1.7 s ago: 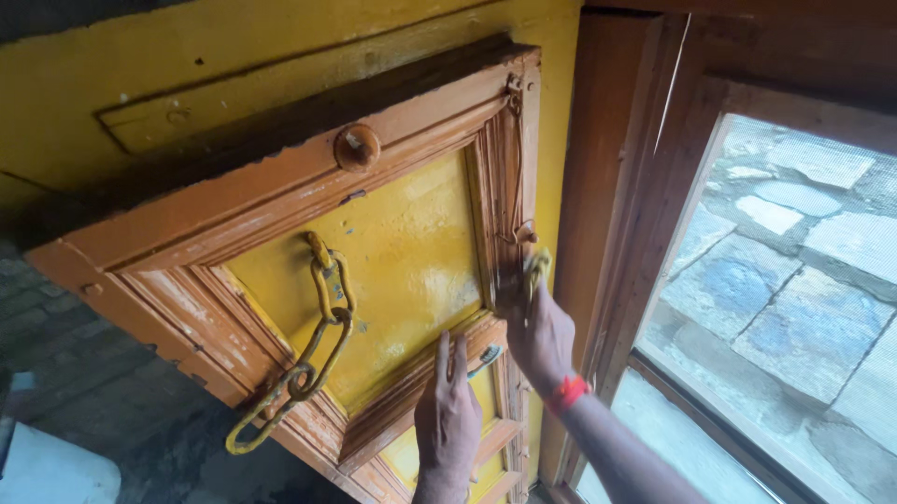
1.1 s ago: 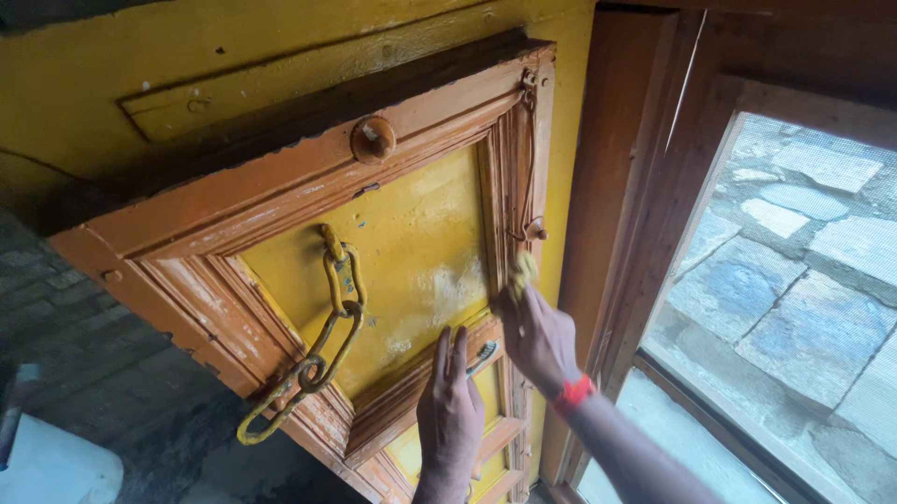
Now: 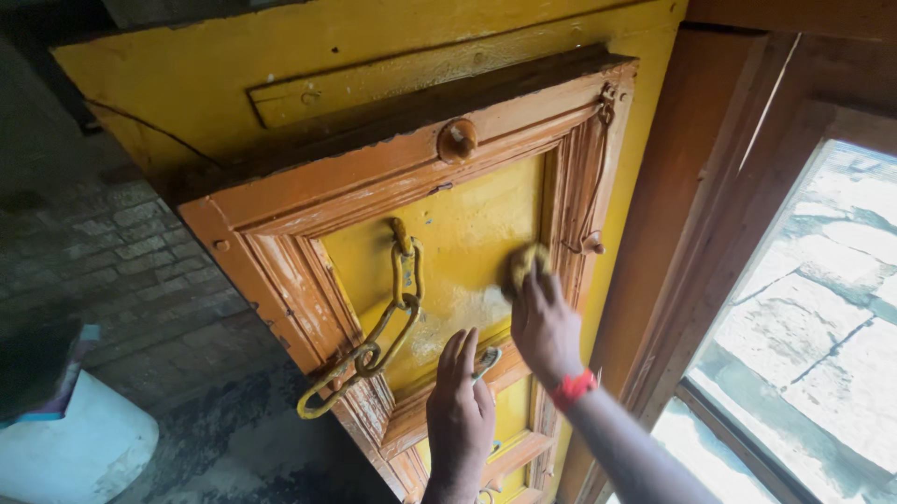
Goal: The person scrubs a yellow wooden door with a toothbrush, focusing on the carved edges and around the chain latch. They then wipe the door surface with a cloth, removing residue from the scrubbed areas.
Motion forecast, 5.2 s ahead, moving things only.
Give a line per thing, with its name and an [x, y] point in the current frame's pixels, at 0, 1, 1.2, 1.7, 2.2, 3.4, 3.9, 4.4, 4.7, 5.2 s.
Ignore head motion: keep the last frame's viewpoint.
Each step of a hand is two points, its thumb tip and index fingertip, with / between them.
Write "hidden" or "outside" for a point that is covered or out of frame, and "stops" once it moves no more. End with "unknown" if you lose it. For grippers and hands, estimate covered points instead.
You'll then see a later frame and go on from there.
yellow cloth: [527, 265] [491, 246] [487, 238] [501, 201] [466, 299] [462, 255] [453, 263] [452, 257] [465, 278] [443, 226]
toothbrush: [486, 363] [483, 367] [484, 370] [482, 379] [467, 383] [455, 392] [459, 393] [456, 391] [454, 394] [458, 398]
yellow and orange wooden door: [455, 266] [447, 272] [445, 274] [451, 282] [450, 276] [442, 280] [442, 290] stops
left hand: [474, 376]/[469, 327] [472, 385]/[465, 337] [475, 388]/[465, 340] [471, 395]/[463, 349] [453, 398]/[447, 352] [446, 407]/[442, 367] [448, 407]/[446, 366] [446, 408]/[444, 367] stops
right hand: [518, 294]/[521, 268] [509, 255]/[512, 217] [486, 238]/[488, 216] [494, 222]/[501, 198] [459, 312]/[451, 305] [456, 258]/[458, 239] [448, 269]/[447, 257] [442, 262]/[439, 251] [476, 281]/[468, 285] [434, 224]/[449, 203]

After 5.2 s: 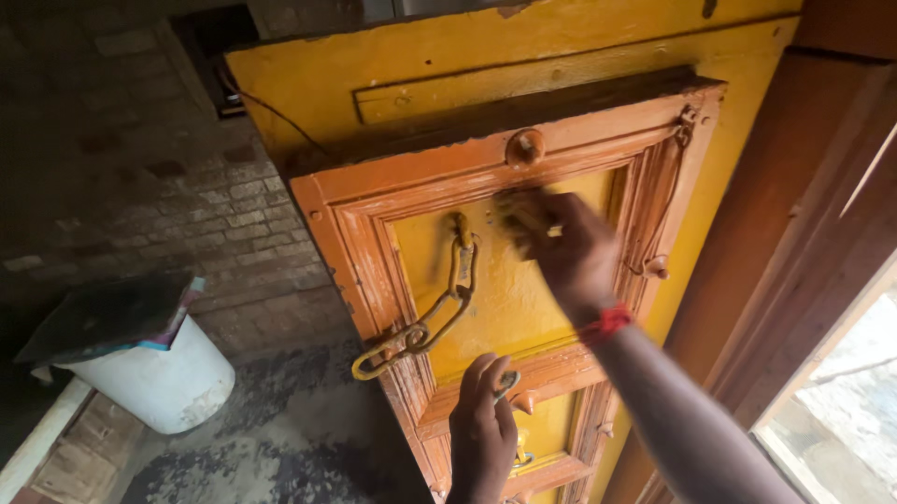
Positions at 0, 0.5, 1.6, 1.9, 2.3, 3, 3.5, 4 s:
yellow cloth: [521, 217] [534, 211] [543, 182] [398, 193] [490, 159] [485, 177] [452, 173] [558, 169]
toothbrush: [507, 384] [489, 386] [452, 407] [447, 407] [418, 418] [401, 434] [422, 434] [471, 414]
yellow and orange wooden door: [507, 283] [518, 278] [510, 281] [525, 265] [498, 287] [481, 299] [483, 301] [502, 279]
left hand: [495, 396]/[500, 358] [479, 399]/[484, 365] [451, 399]/[458, 384] [447, 391]/[453, 385] [426, 389]/[446, 377] [413, 398]/[433, 392] [439, 394]/[460, 390] [481, 379]/[506, 383]
right hand: [513, 215]/[531, 197] [531, 204]/[533, 200] [554, 185]/[556, 178] [409, 226]/[394, 192] [481, 182]/[485, 136] [477, 195]/[467, 157] [448, 190]/[436, 152] [561, 199]/[539, 179]

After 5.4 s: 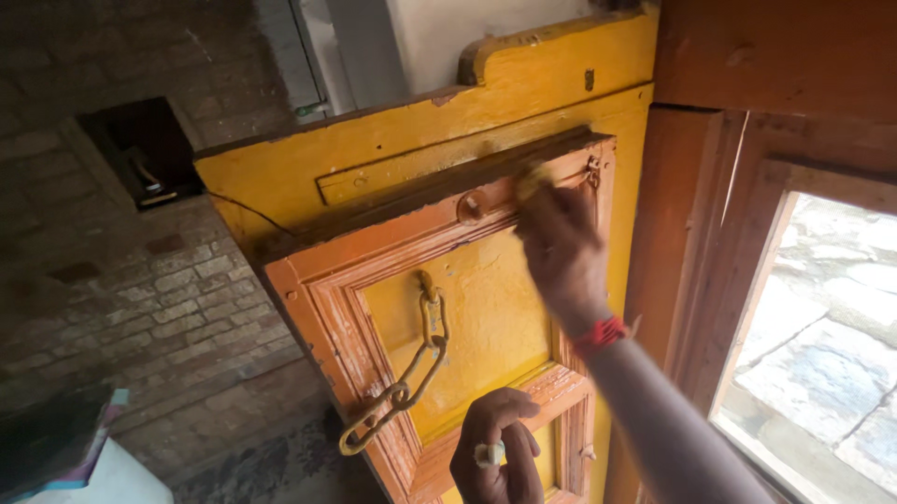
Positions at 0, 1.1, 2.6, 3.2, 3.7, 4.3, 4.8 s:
yellow cloth: [534, 189] [434, 259] [420, 241] [467, 233] [360, 301] [363, 328] [399, 367]
toothbrush: [489, 454] outside outside [371, 438] [332, 456] [340, 463] [338, 456]
yellow and orange wooden door: [469, 329] [508, 331] [437, 365] [468, 334] [482, 327] stops
left hand: [504, 415]/[528, 412] [438, 456]/[440, 452] [382, 468]/[401, 463] [400, 431]/[410, 412] [373, 447]/[376, 421] [365, 447]/[360, 436] [367, 431]/[360, 431]
right hand: [536, 219]/[530, 192] [439, 256]/[431, 256] [425, 278]/[410, 249] [474, 261]/[469, 241] [366, 349]/[352, 321] [368, 378]/[356, 354] [409, 393]/[401, 369]

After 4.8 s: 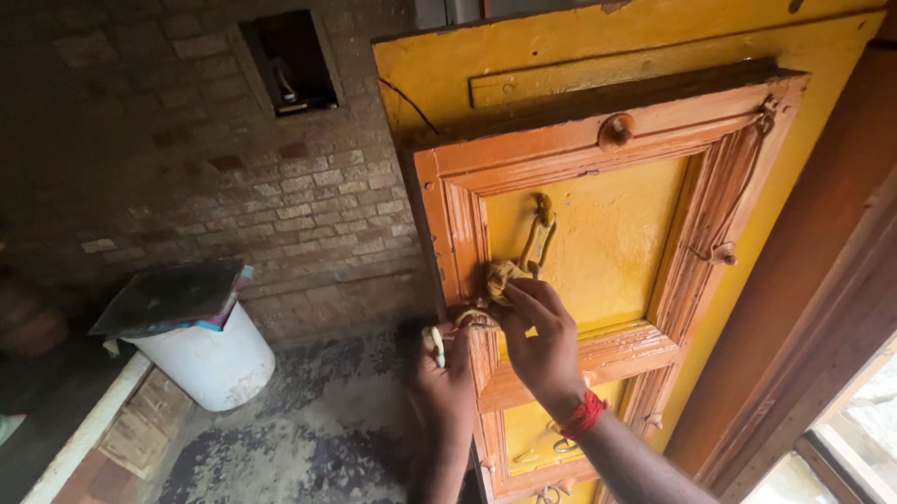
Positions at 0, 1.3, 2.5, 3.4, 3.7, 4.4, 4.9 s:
yellow cloth: [505, 281] [486, 268] [483, 289] [482, 273] [482, 285] [485, 290] [475, 250]
left hand: [465, 331]/[458, 329] [462, 329]/[470, 335] [455, 323]/[469, 345] [454, 326]/[465, 345] [453, 325]/[460, 332] [455, 325]/[462, 334] [451, 320]/[457, 319]
right hand: [509, 307]/[506, 283] [488, 296]/[488, 268] [483, 304]/[484, 283] [490, 289]/[487, 271] [489, 302]/[487, 283] [489, 305]/[486, 288] [486, 266]/[481, 249]

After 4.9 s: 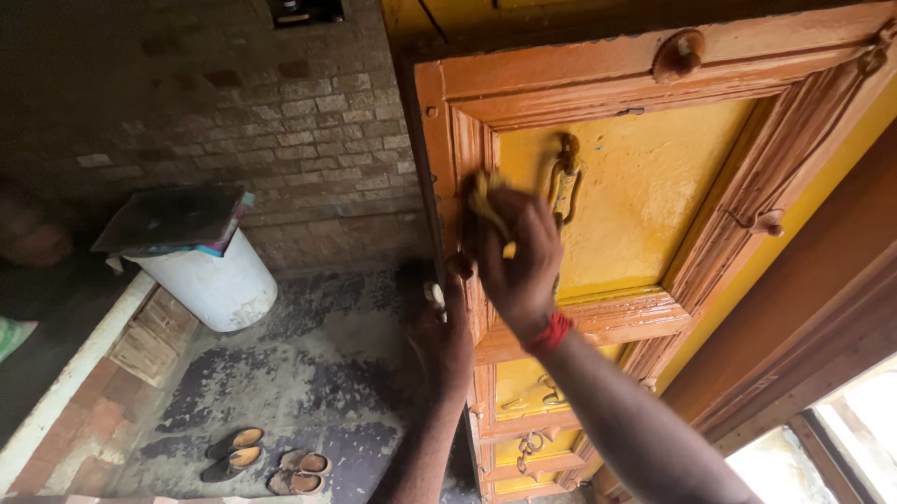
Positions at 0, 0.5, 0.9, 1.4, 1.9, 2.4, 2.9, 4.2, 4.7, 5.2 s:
yellow cloth: [486, 200] [492, 217] [490, 210] [496, 221] [500, 210] [500, 193] [519, 195] [491, 168] [492, 155] [497, 160]
toothbrush: [437, 300] [447, 295] [452, 296] [464, 282] [467, 283] [468, 285] [483, 281] [437, 293] stops
yellow and orange wooden door: [610, 210] [614, 206] [618, 210] [621, 210] [623, 201] [618, 207] [620, 206] [627, 222] [628, 212] [630, 212]
left hand: [454, 277]/[461, 276] [463, 277]/[466, 282] [467, 285]/[462, 288] [473, 270]/[473, 272] [483, 275]/[481, 286] [478, 272]/[481, 271] [493, 274]/[487, 273] [459, 281]/[468, 307] [456, 281]/[461, 282] [457, 276]/[468, 294]
right hand: [497, 220]/[494, 199] [499, 241]/[494, 216] [496, 236]/[494, 208] [498, 244]/[494, 222] [500, 234]/[504, 210] [500, 216]/[503, 196] [516, 214]/[520, 198] [501, 198]/[511, 169] [490, 189]/[502, 158] [496, 188]/[508, 155]

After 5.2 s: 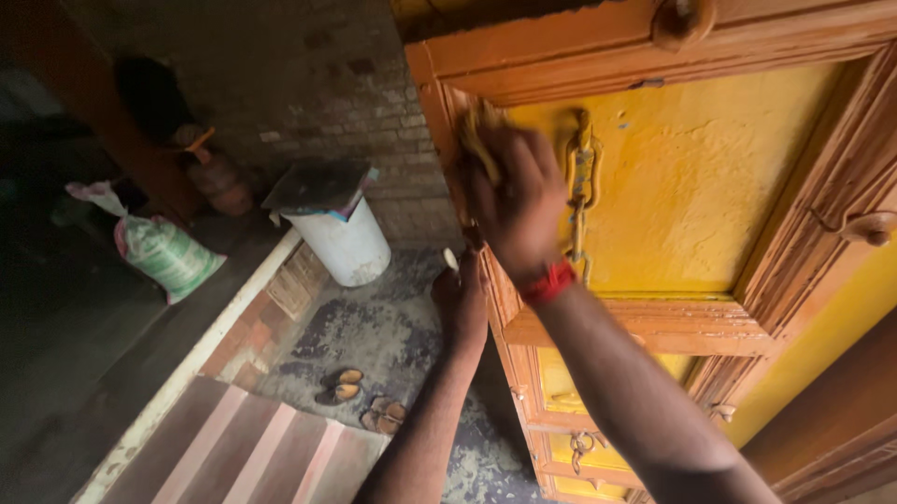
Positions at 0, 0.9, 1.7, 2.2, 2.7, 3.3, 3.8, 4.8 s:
yellow cloth: [479, 134] [494, 202] [508, 261] [503, 241] [511, 195] [512, 208] [503, 188] [509, 303]
yellow and orange wooden door: [666, 203] [651, 207] [648, 200] [650, 206] [647, 203] [644, 204] stops
left hand: [473, 249]/[486, 270] [466, 253]/[479, 272] [472, 250]/[474, 284] [472, 254]/[477, 281] [471, 255]/[483, 274] [471, 258]/[483, 278] [467, 263]/[480, 278] [466, 268]/[472, 289]
right hand: [482, 162]/[486, 130] [491, 223]/[494, 199] [508, 274]/[505, 258] [505, 252]/[503, 239] [514, 212]/[514, 198] [517, 234]/[517, 216] [510, 220]/[507, 198] [492, 320]/[494, 304]

